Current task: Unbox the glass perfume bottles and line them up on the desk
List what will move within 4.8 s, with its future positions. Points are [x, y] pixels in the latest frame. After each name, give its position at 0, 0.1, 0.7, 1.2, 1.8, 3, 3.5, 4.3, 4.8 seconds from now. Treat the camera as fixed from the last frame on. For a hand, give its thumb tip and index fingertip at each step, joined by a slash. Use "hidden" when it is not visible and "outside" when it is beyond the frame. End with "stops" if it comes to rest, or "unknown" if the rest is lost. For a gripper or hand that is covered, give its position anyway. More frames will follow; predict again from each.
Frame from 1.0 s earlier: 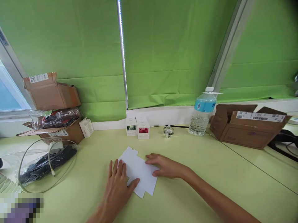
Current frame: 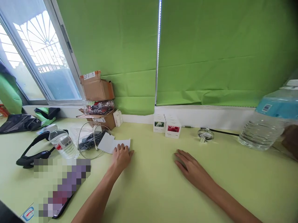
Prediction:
white perfume box with red flower picture: [173, 129] [173, 129] [173, 129] [173, 129] [174, 137] [179, 164] [182, 166] [179, 169] [179, 162]
left hand: [131, 151]/[127, 150] [128, 152]/[126, 151] [138, 152]/[134, 149] [163, 174]/[159, 182] [164, 174]/[159, 182] [187, 172]/[172, 152] [188, 175]/[177, 153] [182, 167]/[172, 149] [175, 162]/[172, 147]
right hand: [177, 163]/[175, 155] [177, 163]/[174, 155] [178, 163]/[174, 155] [178, 136]/[180, 123] [181, 143]/[176, 138] [187, 167]/[192, 173] [195, 174]/[198, 173] [189, 152]/[185, 156] [192, 148]/[190, 152]

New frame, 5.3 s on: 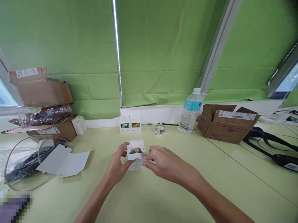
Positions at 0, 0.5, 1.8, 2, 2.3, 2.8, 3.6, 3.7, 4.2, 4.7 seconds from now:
white perfume box with red flower picture: [136, 157] [140, 158] [136, 158] [136, 156] [135, 156] [136, 157] [136, 158] [135, 157] [128, 151] [120, 149]
white folded cardboard insert: hidden hidden hidden hidden hidden hidden hidden hidden [141, 151] [148, 152]
round glass perfume bottle: [136, 151] [136, 151] [136, 152] [136, 152] hidden hidden hidden hidden [146, 146] [152, 149]
gold perfume cap: [137, 150] [137, 151] [137, 150] [137, 150] hidden hidden hidden hidden [149, 146] [156, 143]
left hand: [133, 158]/[130, 144] [132, 155]/[134, 149] [133, 166]/[133, 157] [132, 164]/[131, 158] [128, 162]/[130, 155] [128, 165]/[132, 153] [125, 165]/[132, 153] [126, 165]/[132, 152] [121, 160]/[125, 149] [112, 157]/[114, 148]
right hand: [144, 161]/[146, 166] [146, 162]/[152, 171] [143, 153]/[136, 157] [144, 148]/[143, 153] [140, 152]/[138, 156] [139, 160]/[137, 160] [138, 161]/[136, 160] [138, 160]/[138, 160] [147, 149]/[146, 152] [156, 146]/[156, 147]

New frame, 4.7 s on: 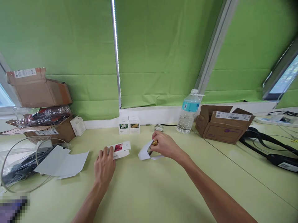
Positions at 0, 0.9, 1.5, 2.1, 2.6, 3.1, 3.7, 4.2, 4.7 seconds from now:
white folded cardboard insert: [146, 152] [142, 161] [131, 150] [129, 156] stops
round glass perfume bottle: [150, 149] [149, 154] [154, 154] [147, 166] [143, 164] stops
gold perfume cap: [155, 143] [156, 146] [159, 146] [152, 151] [147, 156] [147, 151] [149, 145] [154, 162] [155, 163]
left hand: [111, 158]/[113, 149] [140, 165]/[140, 159] [126, 152]/[122, 147] [146, 171]/[144, 162] [144, 168]/[143, 162] [140, 165]/[140, 160] stops
right hand: [154, 146]/[155, 147] [156, 149]/[159, 150] [162, 148]/[162, 147] unknown

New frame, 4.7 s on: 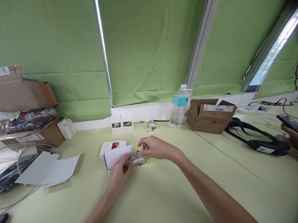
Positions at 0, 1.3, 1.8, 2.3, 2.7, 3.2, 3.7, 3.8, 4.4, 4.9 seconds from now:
round glass perfume bottle: [137, 160] [137, 160] [134, 158] [152, 135] [153, 135] [153, 130] stops
gold perfume cap: [148, 160] [148, 160] [148, 160] [148, 160] [148, 160] [148, 160] [148, 160] [148, 160] [148, 157] [151, 141]
left hand: [134, 163]/[133, 158] [134, 163]/[133, 158] [134, 162]/[131, 156] [133, 162]/[131, 160] [133, 163]/[132, 162] [133, 163]/[134, 163] [132, 163]/[134, 165] stops
right hand: [140, 155]/[140, 149] [145, 157]/[142, 148] [138, 162]/[138, 157] [150, 138]/[152, 134] [155, 135]/[156, 135] [155, 130]/[154, 127] [156, 130]/[156, 125] [157, 128]/[156, 125] [150, 163]/[145, 157] [156, 140]/[153, 142]

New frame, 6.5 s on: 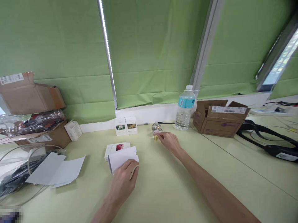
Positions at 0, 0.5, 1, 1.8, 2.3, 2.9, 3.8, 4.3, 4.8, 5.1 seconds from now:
white perfume box with red flower picture: [117, 148] [117, 148] [117, 148] [117, 148] [117, 148] [117, 148] [117, 148] [119, 148] [111, 137] [83, 131]
white folded cardboard insert: [123, 158] [126, 159] [129, 157] [124, 149] [122, 144] [77, 151] [57, 166] stops
left hand: [137, 168]/[140, 166] [118, 156]/[118, 149] [125, 160]/[122, 150] [112, 150]/[114, 150] [119, 151]/[116, 148] [78, 158]/[70, 148] [76, 163]/[73, 155] [118, 158]/[117, 146] [110, 143]/[109, 138] [89, 137]/[85, 136]
right hand: [159, 135]/[159, 138] [142, 152]/[148, 157] [138, 149]/[142, 154] [139, 150]/[139, 150] [137, 148]/[135, 144] [131, 153]/[128, 153] [131, 157]/[131, 161] [131, 158]/[132, 163] stops

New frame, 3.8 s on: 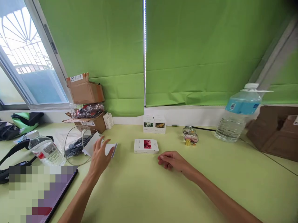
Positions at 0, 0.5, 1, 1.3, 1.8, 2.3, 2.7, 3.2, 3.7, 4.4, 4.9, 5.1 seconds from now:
white perfume box with red flower picture: [146, 146] [149, 144] [142, 132] [119, 123] [113, 119] [115, 120] stops
white perfume box with green flower picture: [148, 125] [148, 125] [148, 125] [148, 125] [148, 125] [148, 125] [148, 125] [150, 126] [156, 149] [162, 156] [169, 157] [168, 157]
left hand: [113, 148]/[111, 141] [146, 153]/[145, 142] [139, 137]/[138, 133] [121, 129]/[118, 127] [113, 127]/[110, 127] [121, 127]/[119, 126] [144, 130]/[142, 123] [146, 129]/[149, 124] [158, 146]/[156, 142] [170, 165]/[164, 144] [177, 168]/[168, 147] [176, 166]/[169, 148]
right hand: [160, 156]/[159, 160] [160, 157]/[160, 162] [160, 157]/[160, 163] [160, 157]/[160, 163] [159, 155]/[160, 163] [160, 156]/[160, 163] [161, 156]/[160, 163] [161, 157]/[160, 163] [167, 148]/[163, 147] [166, 148]/[164, 153] [173, 158]/[172, 158] [174, 159]/[177, 159]

